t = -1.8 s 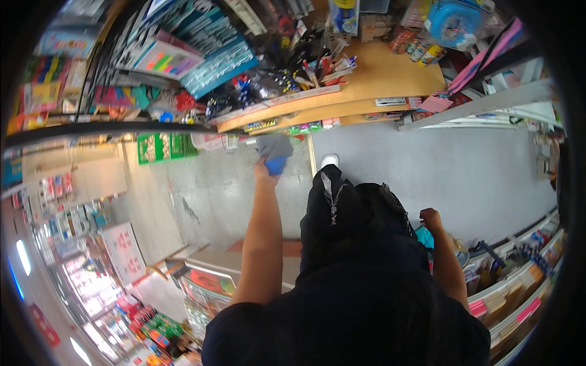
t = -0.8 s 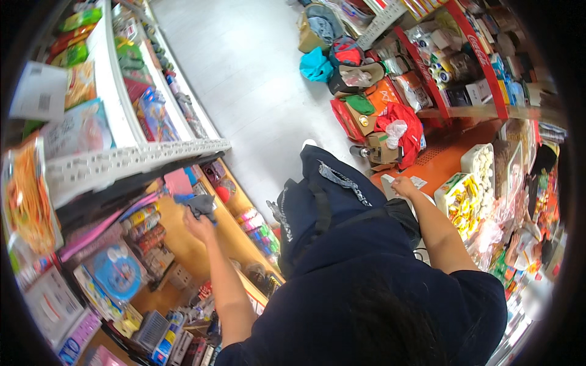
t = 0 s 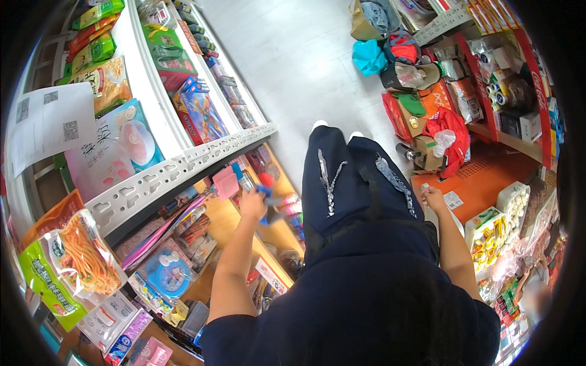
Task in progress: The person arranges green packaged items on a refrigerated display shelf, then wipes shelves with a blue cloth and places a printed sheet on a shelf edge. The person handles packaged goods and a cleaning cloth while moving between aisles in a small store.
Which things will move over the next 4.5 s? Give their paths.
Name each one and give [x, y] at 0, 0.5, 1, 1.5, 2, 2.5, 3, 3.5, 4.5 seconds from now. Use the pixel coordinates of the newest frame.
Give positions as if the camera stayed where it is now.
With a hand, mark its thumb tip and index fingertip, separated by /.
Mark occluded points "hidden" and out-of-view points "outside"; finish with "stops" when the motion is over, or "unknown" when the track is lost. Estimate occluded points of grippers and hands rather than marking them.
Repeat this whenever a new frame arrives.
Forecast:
blue and grey cleaning cloth: [266, 201] [213, 140] [230, 139] [224, 154] [215, 145] [230, 175] [264, 143] [177, 126] [179, 147]
left hand: [261, 202]/[263, 195] [220, 150]/[218, 146] [233, 151]/[230, 146] [221, 155]/[220, 148] [212, 142]/[210, 142] [220, 176]/[217, 167] [249, 156]/[264, 144] [241, 183]/[242, 175] [265, 162]/[265, 157]
right hand: [423, 192]/[422, 193] [410, 192]/[409, 194] [394, 224]/[392, 224] [374, 231]/[372, 233] [393, 223]/[391, 223] [425, 169]/[423, 170] [277, 146]/[279, 133] [186, 132]/[181, 125] [201, 145]/[192, 144]

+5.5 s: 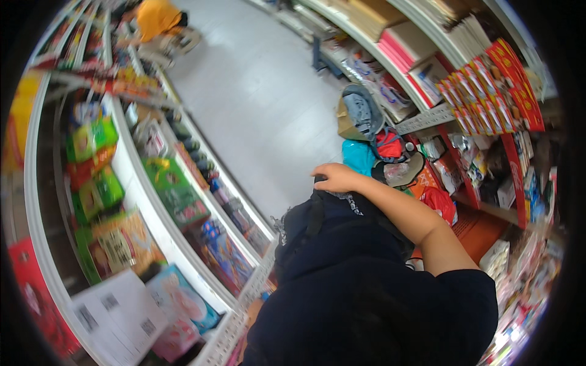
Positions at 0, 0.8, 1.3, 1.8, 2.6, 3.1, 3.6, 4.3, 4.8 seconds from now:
blue and grey cleaning cloth: hidden [350, 112] [405, 123] [501, 129] [490, 130] [504, 99] [464, 81] [496, 105] [488, 140]
bunch of red and yellow super glue cards: [490, 93] [490, 93] [490, 93] [492, 98] [496, 99] [499, 105] [502, 112] [487, 106] [481, 97]
left hand: [263, 304]/[260, 303] [350, 122]/[358, 117] [404, 65]/[408, 67] [494, 60]/[492, 57] [492, 61]/[490, 59] [486, 63]/[490, 67] [484, 65]/[485, 68] [473, 87]/[472, 87] [475, 83]/[472, 84]
right hand: [316, 186]/[313, 174] [360, 101]/[360, 105] [417, 125]/[422, 125] [499, 125]/[506, 129] [495, 134]/[502, 138] [488, 95]/[499, 92] [452, 89]/[460, 84] [477, 101]/[490, 99] [479, 136]/[488, 135]

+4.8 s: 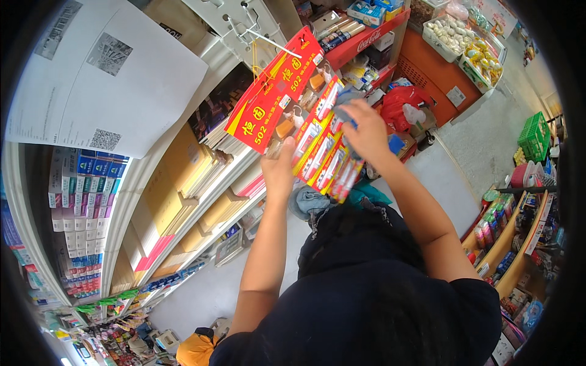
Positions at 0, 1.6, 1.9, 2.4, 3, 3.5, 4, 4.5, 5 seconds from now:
blue and grey cleaning cloth: [349, 107] [348, 141] [329, 160] [354, 138] [358, 129] [337, 169] [350, 151] [359, 149] [363, 142]
bunch of red and yellow super glue cards: [298, 114] [296, 116] [294, 114] [293, 117] [297, 126] [298, 128] [298, 132] [295, 123] [292, 123]
left hand: [290, 138]/[288, 133] [284, 149]/[294, 142] [282, 145]/[293, 140] [273, 148]/[282, 142] [308, 179]/[297, 169] [310, 171]/[301, 164] [310, 174]/[303, 168] [317, 170]/[308, 163] [309, 166]/[301, 160]
right hand: [348, 123]/[343, 107] [349, 122]/[351, 108] [328, 166]/[326, 149] [354, 140]/[351, 127] [356, 138]/[359, 117] [339, 188]/[329, 176] [358, 164]/[353, 155] [352, 170]/[350, 153] [363, 155]/[353, 142]

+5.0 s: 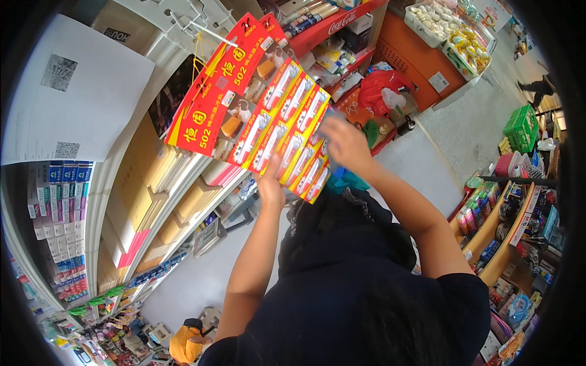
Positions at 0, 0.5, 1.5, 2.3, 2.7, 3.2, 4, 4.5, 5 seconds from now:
blue and grey cleaning cloth: [333, 128] [308, 165] [355, 125] [325, 143] [317, 159] [354, 150] [289, 42] [250, 99] outside
bunch of red and yellow super glue cards: [258, 110] [265, 99] [264, 106] [263, 112] [267, 104] [257, 91] [244, 83] [259, 71] [242, 93]
left hand: [275, 154]/[268, 147] [276, 149]/[274, 144] [272, 151]/[268, 146] [287, 170]/[287, 165] [287, 167]/[288, 164] [270, 169]/[266, 172] [221, 109]/[208, 108] [224, 107]/[218, 102] [126, 173]/[114, 169]
right hand: [333, 142]/[322, 128] [316, 186]/[303, 178] [355, 123]/[357, 112] [322, 164]/[318, 150] [324, 171]/[317, 166] [356, 142]/[357, 131] [291, 43]/[295, 25] [254, 112]/[249, 104] outside

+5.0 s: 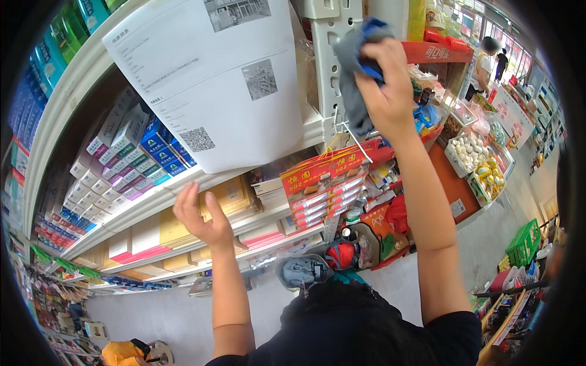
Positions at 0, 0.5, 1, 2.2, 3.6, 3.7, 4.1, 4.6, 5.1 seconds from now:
blue and grey cleaning cloth: [361, 71] [352, 97] [352, 59] [377, 69] [339, 16] [339, 17] [331, 28] [337, 27] [337, 11]
white printed paper sheet: [215, 81] [215, 81] [215, 81] outside outside outside outside outside outside
left hand: [209, 193]/[201, 183] [188, 185]/[187, 180] [192, 187]/[191, 183] unknown
right hand: [364, 74]/[365, 57] [360, 109]/[356, 102] [342, 72]/[341, 61] [347, 104]/[347, 92] outside outside outside outside outside

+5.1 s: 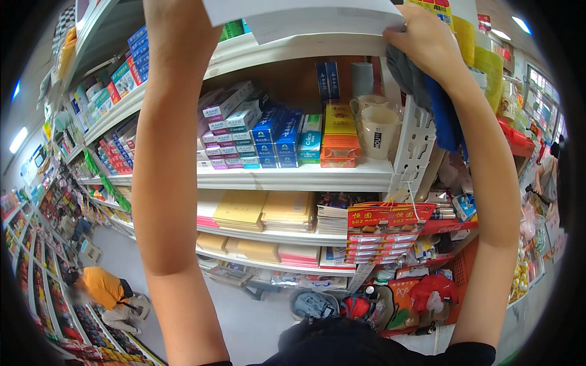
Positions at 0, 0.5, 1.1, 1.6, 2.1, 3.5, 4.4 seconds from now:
blue and grey cleaning cloth: [426, 91] [426, 88] [429, 87] [426, 84] [447, 68] [426, 136] [430, 138]
white printed paper sheet: [311, 16] [259, 24] [257, 25] [313, 8] [318, 5] [329, 76] [329, 76]
right hand: [394, 32]/[389, 23] [386, 25]/[387, 26] [383, 19]/[389, 25] [381, 16]/[387, 14] [443, 26]/[431, 5] [396, 79]/[384, 59] [397, 77]/[386, 55]

